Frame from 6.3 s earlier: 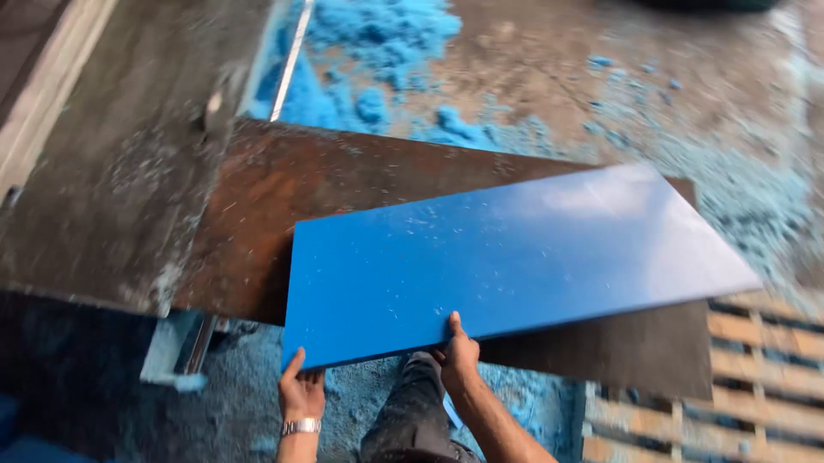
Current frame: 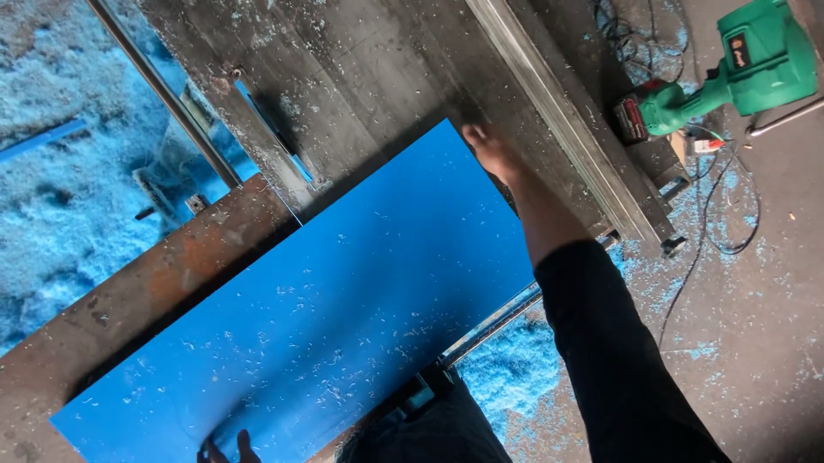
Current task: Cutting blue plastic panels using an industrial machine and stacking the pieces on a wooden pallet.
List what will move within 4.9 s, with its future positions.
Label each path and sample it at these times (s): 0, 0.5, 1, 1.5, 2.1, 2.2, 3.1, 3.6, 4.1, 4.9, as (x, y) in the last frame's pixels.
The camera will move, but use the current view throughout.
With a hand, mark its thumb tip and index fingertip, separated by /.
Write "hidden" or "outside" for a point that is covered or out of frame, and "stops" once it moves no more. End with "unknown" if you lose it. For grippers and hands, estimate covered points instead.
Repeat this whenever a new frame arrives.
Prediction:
blue plastic panel: (309, 315) (320, 321) (329, 326) (356, 287) (355, 288) (347, 286) (359, 277) (358, 265) (359, 265) (350, 271)
right hand: (464, 129)/(467, 138) (560, 299)/(579, 312) (491, 295)/(506, 318) (530, 247)/(540, 269) (542, 236)/(547, 258) (540, 234)/(546, 257) (545, 225)/(549, 253) (493, 286)/(503, 238) (480, 290)/(479, 243) (475, 291)/(474, 257)

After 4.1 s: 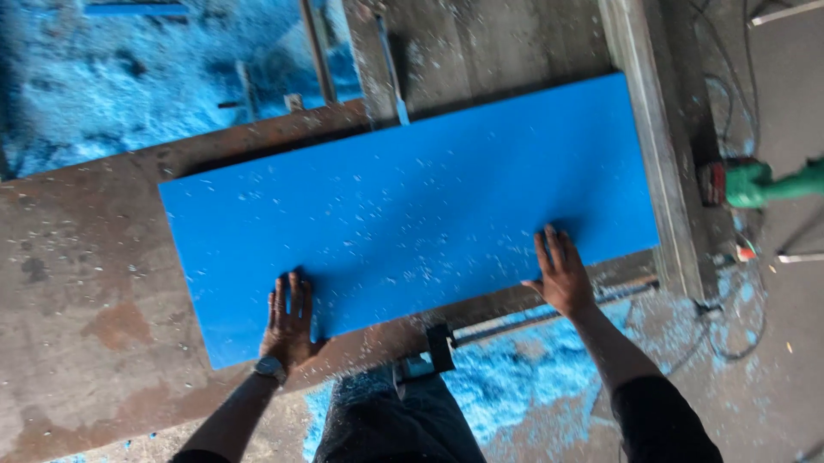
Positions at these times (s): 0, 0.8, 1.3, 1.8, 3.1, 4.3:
blue plastic panel: (418, 216) (411, 217) (421, 216) (419, 216) (416, 216) (401, 222)
rusty metal sliding saw table: (122, 289) (122, 289) (122, 289) (122, 289) (119, 294) (134, 258)

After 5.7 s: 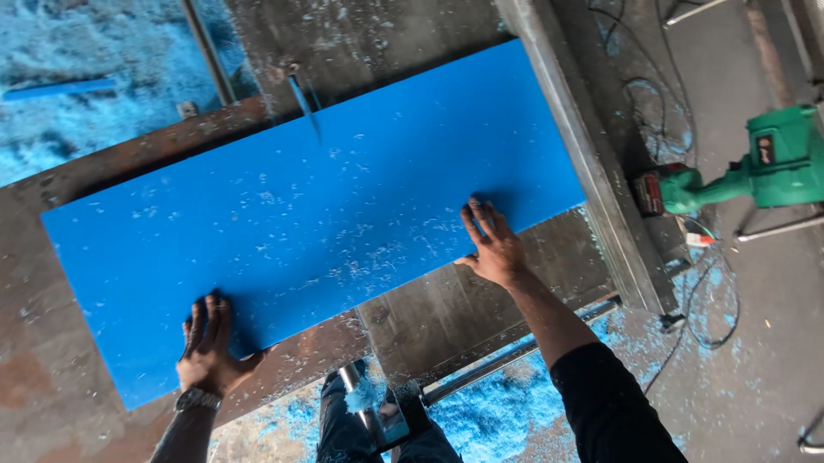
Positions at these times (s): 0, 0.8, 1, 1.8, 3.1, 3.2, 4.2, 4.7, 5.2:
blue plastic panel: (328, 221) (342, 205) (334, 213) (339, 207) (221, 255) (222, 254) (213, 255) (215, 257) (227, 240)
blue plastic panel: hidden hidden hidden hidden (458, 175) (460, 177) (418, 62) stops
rusty metal sliding saw table: (51, 309) (26, 348) (38, 340) (31, 340) (30, 327) (31, 328) (57, 338) stops
left hand: (269, 345)/(222, 299) (264, 346)/(228, 298) (262, 343)/(225, 297) (260, 344)/(220, 298) (266, 344)/(225, 295) (266, 345)/(225, 296) (253, 342)/(214, 294) (271, 336)/(227, 290) (271, 334)/(232, 282)
right hand: (459, 255)/(465, 209) (458, 257)/(463, 212) (463, 255)/(464, 210) (461, 257)/(460, 211) (457, 255)/(465, 210) (457, 256)/(464, 210) (536, 180)/(545, 184) unknown

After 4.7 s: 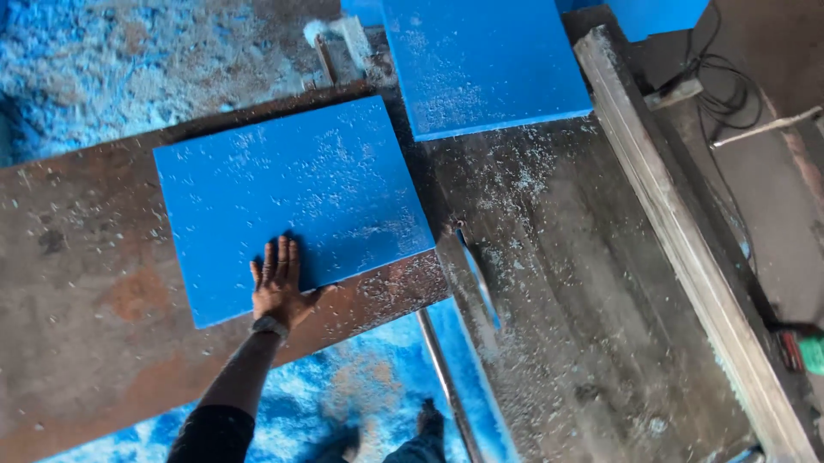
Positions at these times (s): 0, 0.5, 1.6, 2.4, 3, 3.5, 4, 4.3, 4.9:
blue plastic panel: (291, 208) (304, 198) (277, 156) (236, 195) (445, 378) outside (626, 460) (647, 429) (628, 394)
left hand: (327, 288)/(297, 239) (326, 287)/(299, 236) (180, 98)/(157, 120) (89, 209)/(104, 218) (326, 308)/(310, 307) outside/(449, 462) (493, 450)/(480, 427) (417, 443)/(413, 442) (309, 221)/(307, 222)

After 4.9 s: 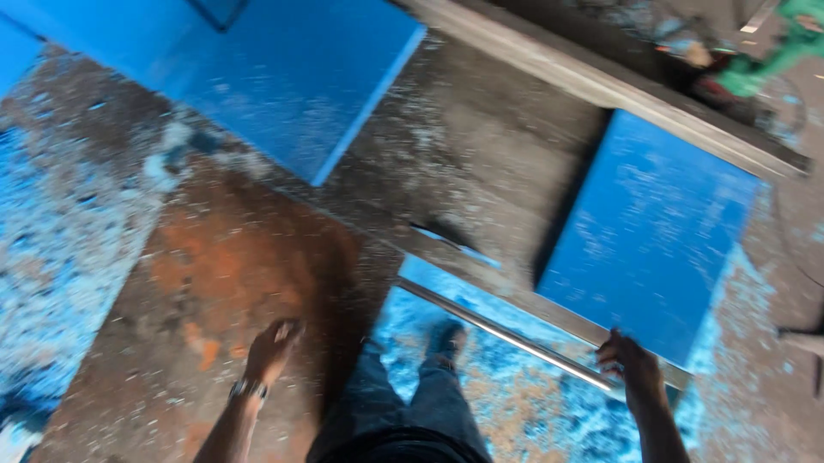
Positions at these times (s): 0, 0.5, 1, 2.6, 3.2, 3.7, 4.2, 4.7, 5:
blue plastic panel: (653, 234) (653, 234) (653, 234) (653, 234) (653, 234) (653, 234) (653, 234) (610, 218) (624, 215)
blue plastic panel: (303, 75) (303, 75) (288, 74) outside outside hidden hidden hidden hidden
left hand: (297, 331)/(296, 328) (212, 149)/(203, 145) (219, 104)/(197, 96) (135, 447)/(89, 459) (428, 420)/(425, 411) (573, 415)/(556, 401) (614, 327)/(608, 340) (588, 312)/(559, 326) (610, 302)/(562, 321)
right hand: (612, 336)/(598, 344) (286, 282)/(303, 273) (295, 175)/(322, 188) unknown

